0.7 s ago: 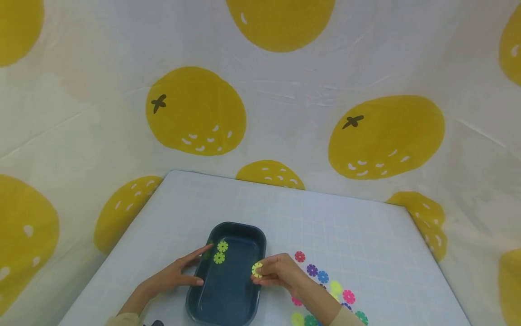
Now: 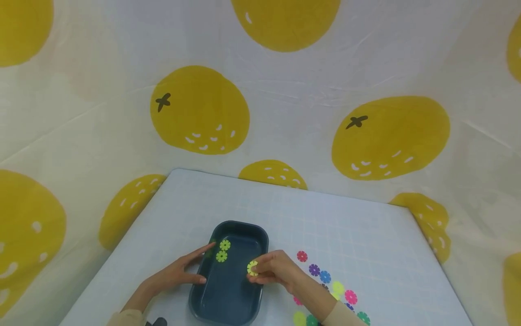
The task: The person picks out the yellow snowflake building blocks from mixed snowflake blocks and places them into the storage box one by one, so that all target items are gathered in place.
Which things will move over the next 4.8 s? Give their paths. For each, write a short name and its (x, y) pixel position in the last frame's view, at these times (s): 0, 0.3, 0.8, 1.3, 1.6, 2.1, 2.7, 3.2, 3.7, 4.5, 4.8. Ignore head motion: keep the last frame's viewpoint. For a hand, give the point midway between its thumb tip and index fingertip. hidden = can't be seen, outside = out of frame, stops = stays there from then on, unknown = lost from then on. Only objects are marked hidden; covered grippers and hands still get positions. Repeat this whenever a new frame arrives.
yellow snowflake block: (253, 268) (248, 268) (243, 268) (237, 264) (232, 265) (230, 265) (219, 260) (218, 255) (217, 258) (215, 269) (217, 270)
right hand: (248, 269) (243, 269) (239, 269) (231, 266) (226, 266) (226, 267) (216, 263) (214, 259) (213, 263) (216, 270) (218, 265)

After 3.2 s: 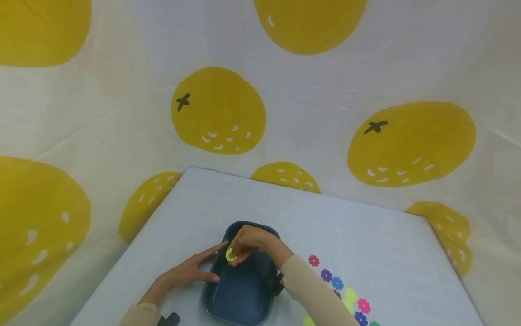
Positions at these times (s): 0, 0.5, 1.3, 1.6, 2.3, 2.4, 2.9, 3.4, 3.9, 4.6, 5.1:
yellow snowflake block: (230, 254) (229, 257) (227, 268) stops
right hand: (227, 258) (226, 261) (228, 269) (231, 264) (254, 250) (268, 252) (333, 274) (356, 292) (352, 292) stops

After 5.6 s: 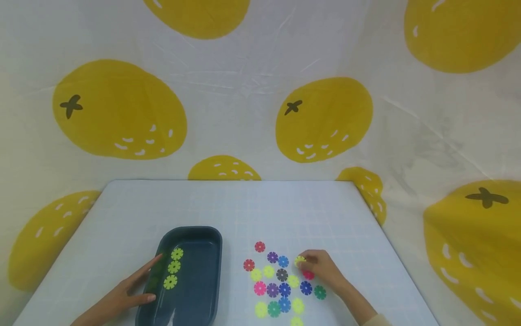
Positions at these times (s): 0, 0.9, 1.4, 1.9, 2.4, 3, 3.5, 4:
yellow snowflake block: (300, 260) (298, 271) (296, 272) (292, 274) (287, 273) (283, 276) (279, 276) (275, 280)
right hand: (296, 266) (296, 275) (294, 277) (291, 278) (285, 278) (280, 280) (276, 281) (272, 284)

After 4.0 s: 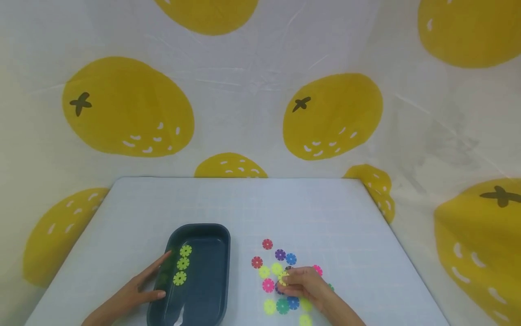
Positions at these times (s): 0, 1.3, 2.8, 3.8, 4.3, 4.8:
yellow snowflake block: (283, 278) (274, 277) (268, 277) (257, 277) (251, 278) (244, 280)
right hand: (280, 282) (273, 282) (265, 280) (254, 280) (247, 280) (239, 282)

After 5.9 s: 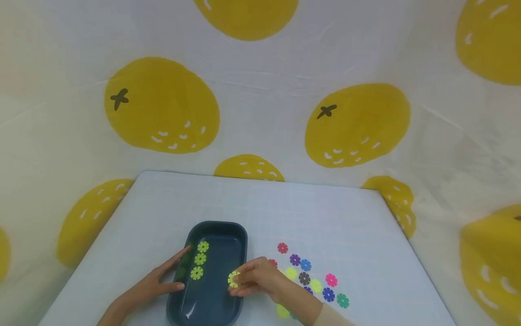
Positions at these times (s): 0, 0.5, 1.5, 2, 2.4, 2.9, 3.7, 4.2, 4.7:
yellow snowflake block: (234, 279) (226, 278) (211, 274) (203, 272) (197, 272) (192, 269) (193, 277) (192, 288) (194, 289)
right hand: (229, 281) (221, 281) (206, 277) (198, 276) (191, 276) (187, 273) (190, 278) (190, 287) (193, 281)

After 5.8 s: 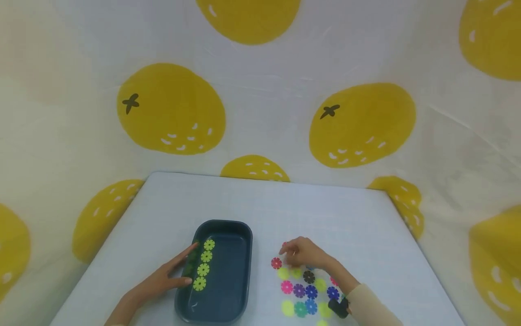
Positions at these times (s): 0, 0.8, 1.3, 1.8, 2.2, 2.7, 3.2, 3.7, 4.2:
right hand: (282, 262) (296, 274) (294, 274) (298, 277) (295, 276) (296, 276) (300, 275) (296, 276) (292, 276)

